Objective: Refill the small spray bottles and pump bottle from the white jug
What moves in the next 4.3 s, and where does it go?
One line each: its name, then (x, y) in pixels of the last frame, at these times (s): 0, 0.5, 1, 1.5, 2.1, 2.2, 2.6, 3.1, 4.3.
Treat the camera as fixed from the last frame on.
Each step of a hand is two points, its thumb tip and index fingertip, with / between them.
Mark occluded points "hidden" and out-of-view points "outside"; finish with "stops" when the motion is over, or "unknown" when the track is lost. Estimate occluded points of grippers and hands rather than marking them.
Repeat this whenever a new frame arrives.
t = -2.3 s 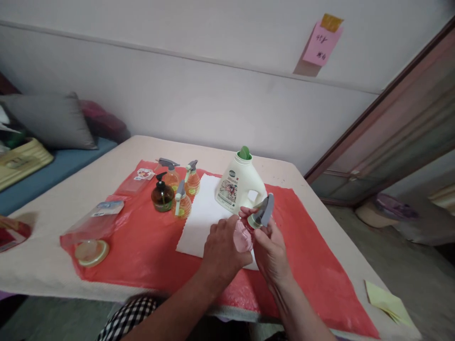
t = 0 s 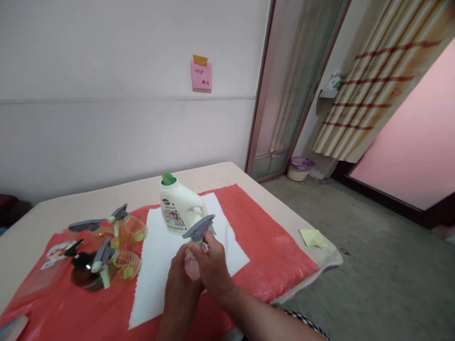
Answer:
pink spray bottle: (193, 261) (226, 199) (224, 195) stops
yellow spray bottle: (124, 266) (124, 266) (124, 266) (124, 266) (152, 271) (166, 261) (189, 267) (215, 293) (163, 263)
grey and green spray head: (104, 256) (104, 256) (104, 256) (104, 256) (160, 241) (186, 230) (195, 241) (217, 221) (215, 224)
left hand: (202, 262)/(193, 245) (199, 272)/(189, 247) (200, 279)/(192, 251) (163, 300)/(165, 282) (128, 313)/(83, 316) (156, 283)/(127, 268) (197, 276)/(186, 253) (198, 266)/(199, 255) (170, 268)/(152, 250)
right hand: (191, 242)/(196, 246) (224, 180)/(227, 180) (225, 187)/(228, 184) (131, 271)/(134, 252) (145, 253)/(151, 244) (170, 242)/(176, 231) (181, 258)/(183, 245) (208, 239)/(200, 233) (215, 223)/(218, 221)

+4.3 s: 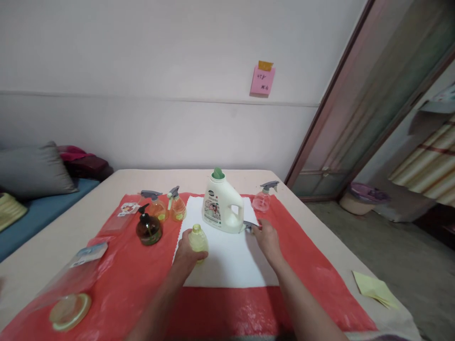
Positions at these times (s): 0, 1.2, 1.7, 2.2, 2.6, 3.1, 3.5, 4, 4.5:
white jug with green spout: (222, 204) (261, 211) (275, 234) (278, 236) (278, 236) (276, 237) (273, 236) (271, 236) (269, 235)
left hand: (204, 249)/(191, 229) (240, 255)/(223, 230) (243, 244)/(237, 234) (225, 237)/(235, 237) (224, 237)/(239, 240) (221, 237)/(237, 237) stops
right hand: (251, 225)/(253, 224) (251, 214)/(263, 200) (261, 247)/(276, 245) (260, 245)/(265, 240) (263, 246)/(261, 241) unknown

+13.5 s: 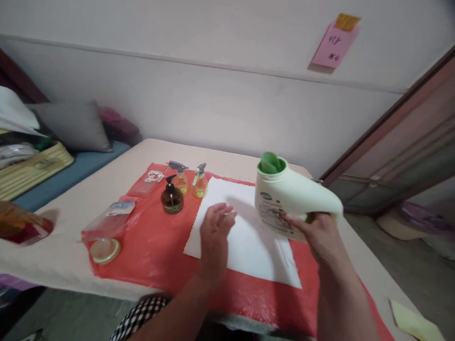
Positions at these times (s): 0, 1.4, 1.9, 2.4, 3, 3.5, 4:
yellow spray bottle: hidden (227, 226) (254, 252) (252, 236) (259, 246) (258, 240) (269, 242)
grey and green spray head: hidden (283, 212) (365, 210) (289, 217) (300, 220) (289, 217) (311, 217)
left hand: (234, 212)/(228, 208) (233, 239)/(221, 219) (250, 271)/(246, 241) (253, 252)/(250, 223) (266, 271)/(259, 231) (259, 259)/(249, 222) (275, 249)/(251, 215)

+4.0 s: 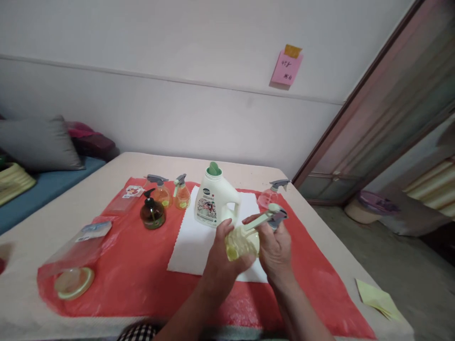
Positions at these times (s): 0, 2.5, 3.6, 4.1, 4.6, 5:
yellow spray bottle: (241, 243) hidden (287, 205) stops
grey and green spray head: (273, 216) hidden (304, 189) stops
yellow spray bottle: (181, 197) (181, 197) (181, 197) (184, 197) (214, 265) (228, 248)
grey and green spray head: (181, 179) (181, 179) (181, 179) (183, 177) (218, 194) (255, 212)
left hand: (249, 250)/(229, 220) (239, 264)/(244, 244) (189, 215)/(187, 207) (185, 179)/(182, 173) unknown

